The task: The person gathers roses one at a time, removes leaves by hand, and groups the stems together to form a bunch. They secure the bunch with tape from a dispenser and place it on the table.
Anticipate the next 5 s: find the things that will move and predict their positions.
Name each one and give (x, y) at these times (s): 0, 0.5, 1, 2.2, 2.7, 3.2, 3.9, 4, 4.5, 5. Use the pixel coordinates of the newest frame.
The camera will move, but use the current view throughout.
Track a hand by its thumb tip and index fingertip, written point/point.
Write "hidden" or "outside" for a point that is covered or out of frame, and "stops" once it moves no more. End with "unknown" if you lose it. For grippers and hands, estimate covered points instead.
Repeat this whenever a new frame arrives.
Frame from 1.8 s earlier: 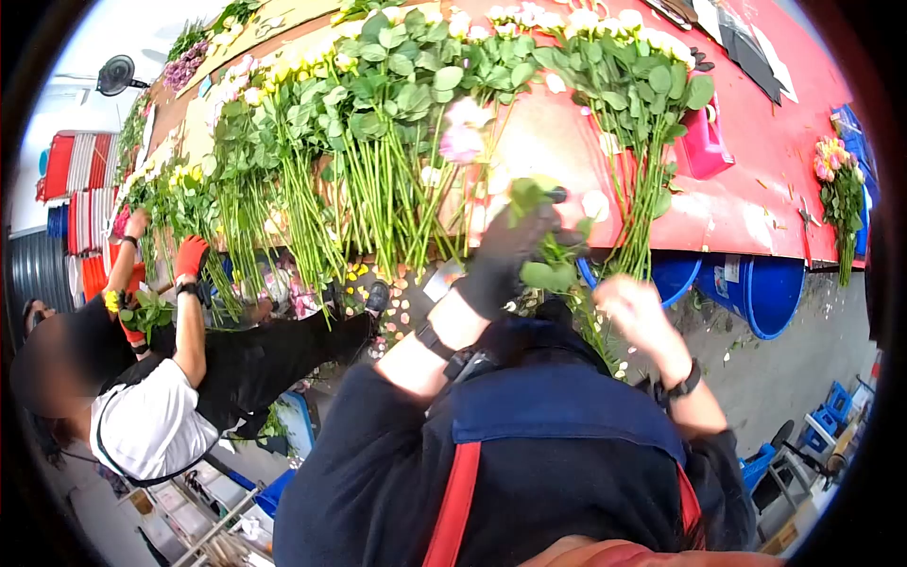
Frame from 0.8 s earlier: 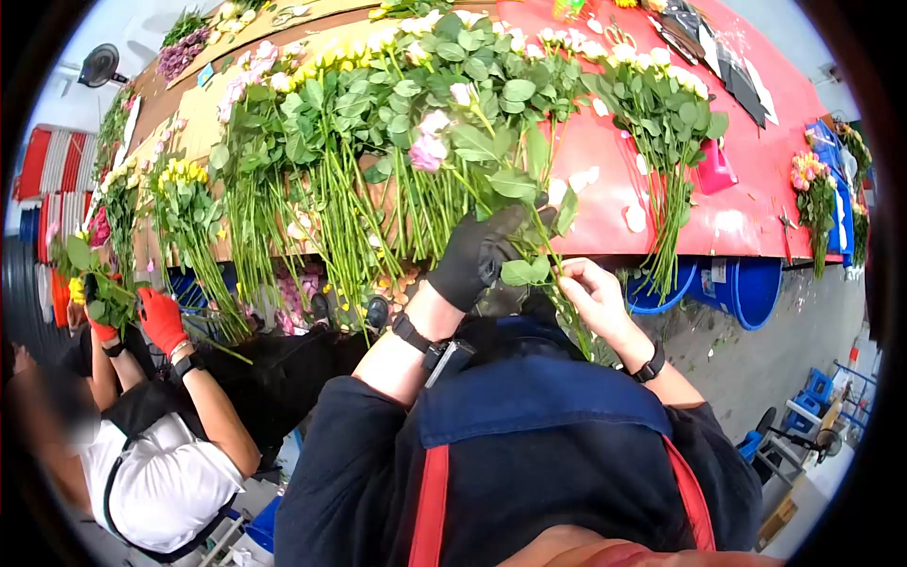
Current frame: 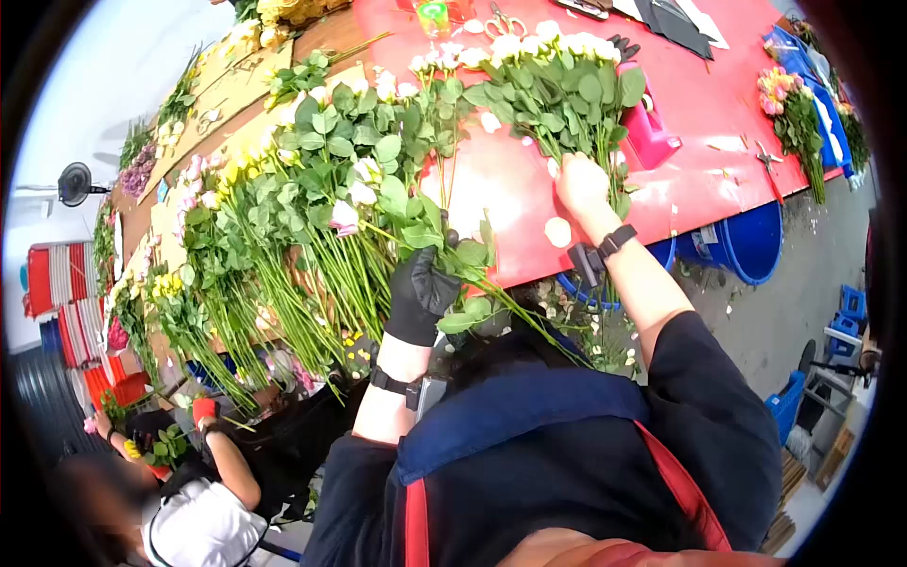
bunch of mixed roses: (432, 252) (433, 236) (421, 246) (391, 269) (367, 300) (317, 370) (273, 367) (275, 361) (278, 361) (287, 372)
left hand: (426, 241)/(433, 219) (422, 226)/(432, 207) (421, 255)/(431, 237) (411, 286)/(399, 253) (345, 311)/(356, 284) (316, 380)/(327, 360) (278, 364)/(288, 366) (283, 364)/(294, 358) (291, 369)/(297, 350) (290, 387)/(289, 366)
right hand: (554, 167)/(569, 166) (567, 234)/(559, 245) (512, 290)/(509, 291) (551, 258)/(554, 255) (449, 344)/(444, 330) (392, 390)/(403, 378) (337, 242)/(352, 236) (353, 237)/(365, 227) (368, 336)/(366, 325) (350, 380)/(348, 376)

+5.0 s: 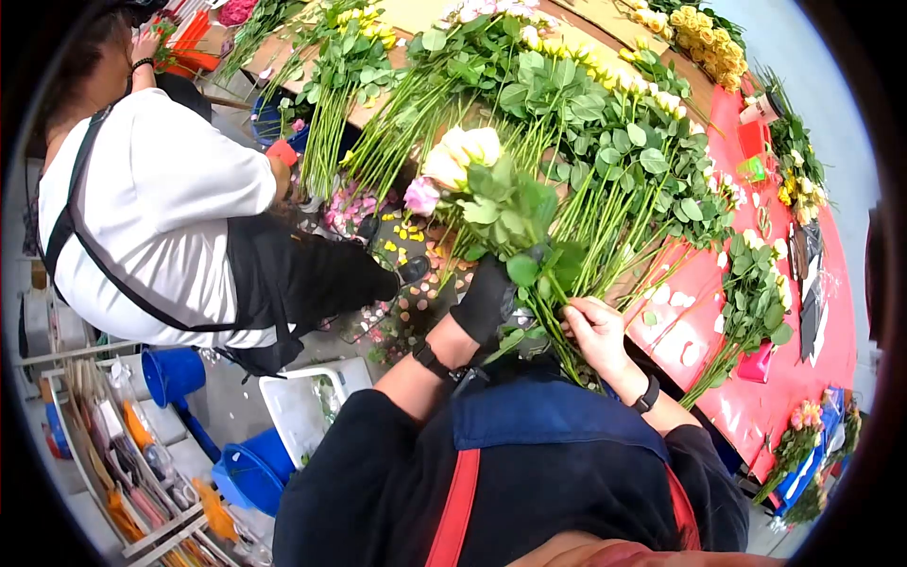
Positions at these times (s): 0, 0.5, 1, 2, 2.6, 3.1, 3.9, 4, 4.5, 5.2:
bunch of mixed roses: (517, 238) (447, 234) (440, 234) (423, 251) (397, 259) (413, 257) (398, 263) (387, 262) (402, 256) (568, 304)
left hand: (529, 258)/(539, 239) (460, 251)/(477, 245) (453, 236)/(474, 238) (444, 299)/(447, 274) (422, 291)/(427, 275) (424, 275)/(439, 263) (395, 271)/(419, 258) (383, 272)/(407, 258) (395, 260)/(424, 248) (567, 339)/(583, 321)
right hand: (568, 311)/(565, 305) (527, 130)/(563, 140) (578, 169)/(580, 159) (409, 82)/(418, 90) (428, 72)/(432, 85) (521, 183)/(526, 191) (457, 114)/(469, 124) (462, 107)/(472, 120) (525, 155)/(533, 163) (584, 382)/(594, 383)

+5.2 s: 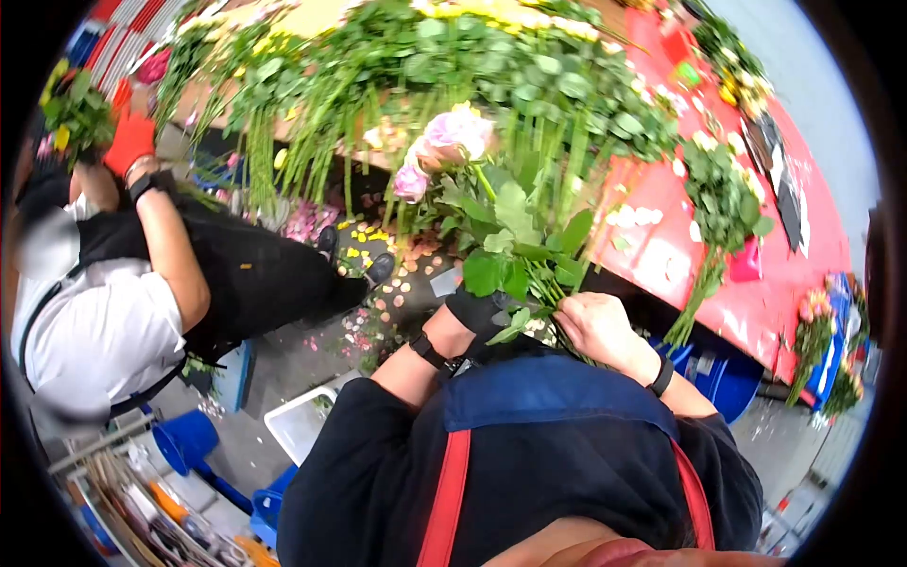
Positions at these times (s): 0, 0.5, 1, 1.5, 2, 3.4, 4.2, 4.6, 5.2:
bunch of mixed roses: (517, 241) (697, 284) (733, 316) (727, 266) (755, 307) (765, 346) (766, 306) (779, 312) (779, 312)
left hand: (526, 277)/(538, 255) (728, 293)/(737, 295) (759, 345)/(773, 328) (754, 293)/(749, 280) (776, 327)/(769, 312) (780, 363)/(773, 361) (798, 360)/(803, 354) (707, 213)/(699, 187) (727, 264)/(725, 262)
right hand: (561, 319)/(572, 317) (708, 359)/(725, 338) (758, 352)/(767, 335) (775, 284)/(770, 283) (770, 298)/(775, 290) (776, 340)/(782, 324) (766, 366)/(769, 362) (767, 338)/(770, 336) (748, 276)/(748, 276)

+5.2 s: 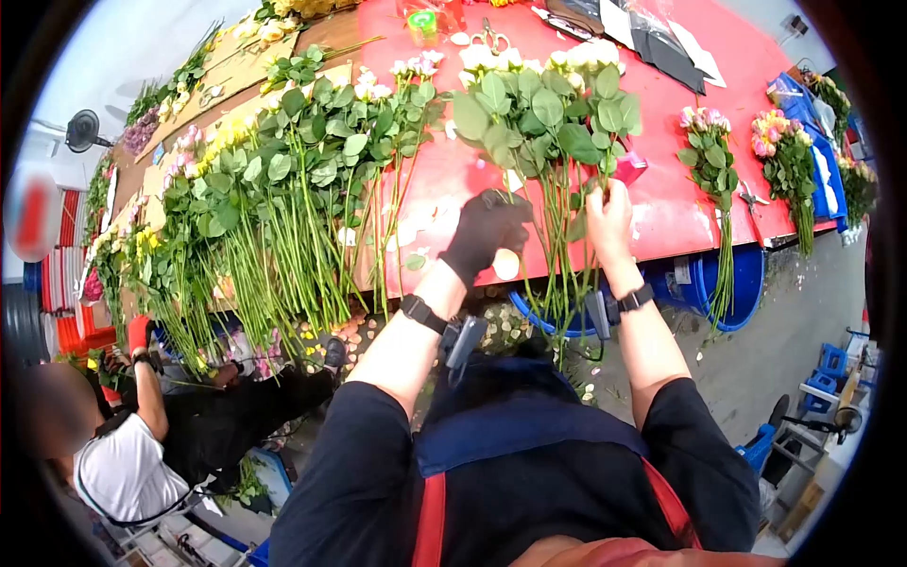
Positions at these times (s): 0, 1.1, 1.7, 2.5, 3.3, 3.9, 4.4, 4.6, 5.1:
bunch of mixed roses: (524, 170) (354, 315) (272, 330) (287, 401) (270, 351) (216, 356) (208, 363) (207, 362) (203, 355)
left hand: (521, 209)/(523, 207) (368, 321)/(390, 301) (282, 334)/(301, 312) (285, 397)/(305, 367) (283, 360)/(288, 341) (221, 353)/(226, 349) (209, 358)/(223, 349) (206, 355)/(219, 348) (207, 360)/(212, 347)
right hand: (594, 188)/(598, 186) (405, 357)/(398, 359) (421, 149)/(423, 154) (385, 296)/(384, 291) (356, 372)/(337, 361) (257, 379)/(267, 369) (232, 241)/(245, 237) (223, 272)/(231, 266) (233, 373)/(231, 367)

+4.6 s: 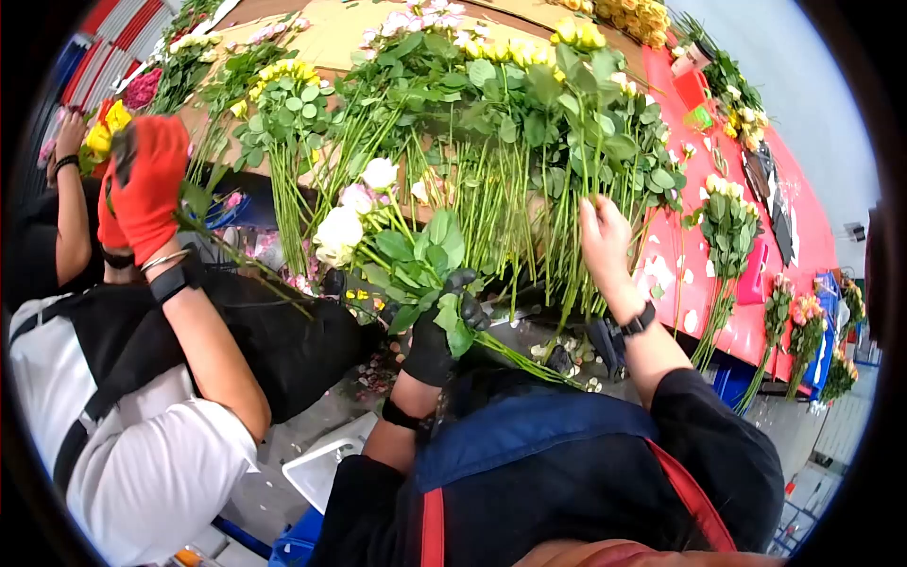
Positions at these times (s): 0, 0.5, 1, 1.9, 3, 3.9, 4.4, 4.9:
bunch of mixed roses: (432, 283) (441, 272) (403, 286) (367, 304) (375, 323) (487, 286) (555, 272) (530, 281)
left hand: (451, 276)/(472, 275) (465, 285)/(484, 272) (432, 300)/(446, 284) (407, 327)/(422, 304) (400, 327)/(420, 316) (533, 318)/(536, 290) (594, 349)/(588, 311) (570, 316)/(583, 309)
right hand: (585, 203)/(587, 203) (520, 323)/(517, 314) (460, 204)/(466, 215) (408, 110)/(423, 116) (482, 97)/(484, 103) (583, 344)/(577, 338) (616, 327)/(611, 325) (576, 338)/(574, 335)

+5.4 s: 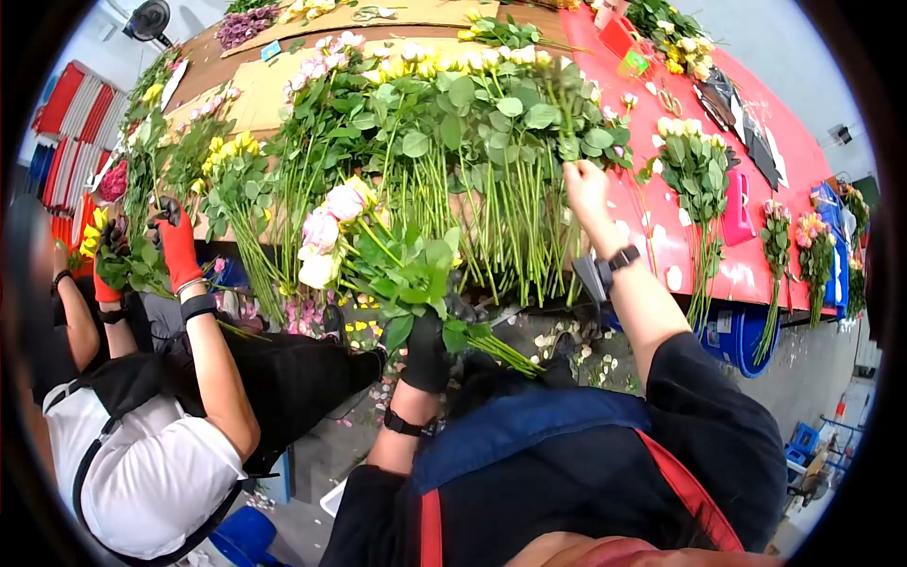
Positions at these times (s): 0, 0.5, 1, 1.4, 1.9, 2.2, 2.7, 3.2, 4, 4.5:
bunch of mixed roses: (411, 283) (388, 284) (441, 281) (627, 278) (754, 259) (751, 264) (745, 237) (769, 265) (753, 280) (734, 291)
left hand: (440, 299)/(455, 283) (404, 289)/(420, 277) (471, 304)/(473, 285) (654, 306)/(656, 292) (770, 299)/(761, 289) (756, 278)/(755, 272) (758, 252)/(745, 240) (779, 278)/(768, 264) (780, 278)/(760, 290) (756, 312)/(741, 299)
right hand: (567, 163)/(571, 174) (502, 225)/(500, 228) (530, 330)/(526, 331) (661, 344)/(655, 323) (753, 309)/(752, 297) (766, 304)/(768, 286) (775, 247)/(772, 246) (764, 252)/(765, 248) (772, 287)/(769, 276) (753, 300)/(749, 295)

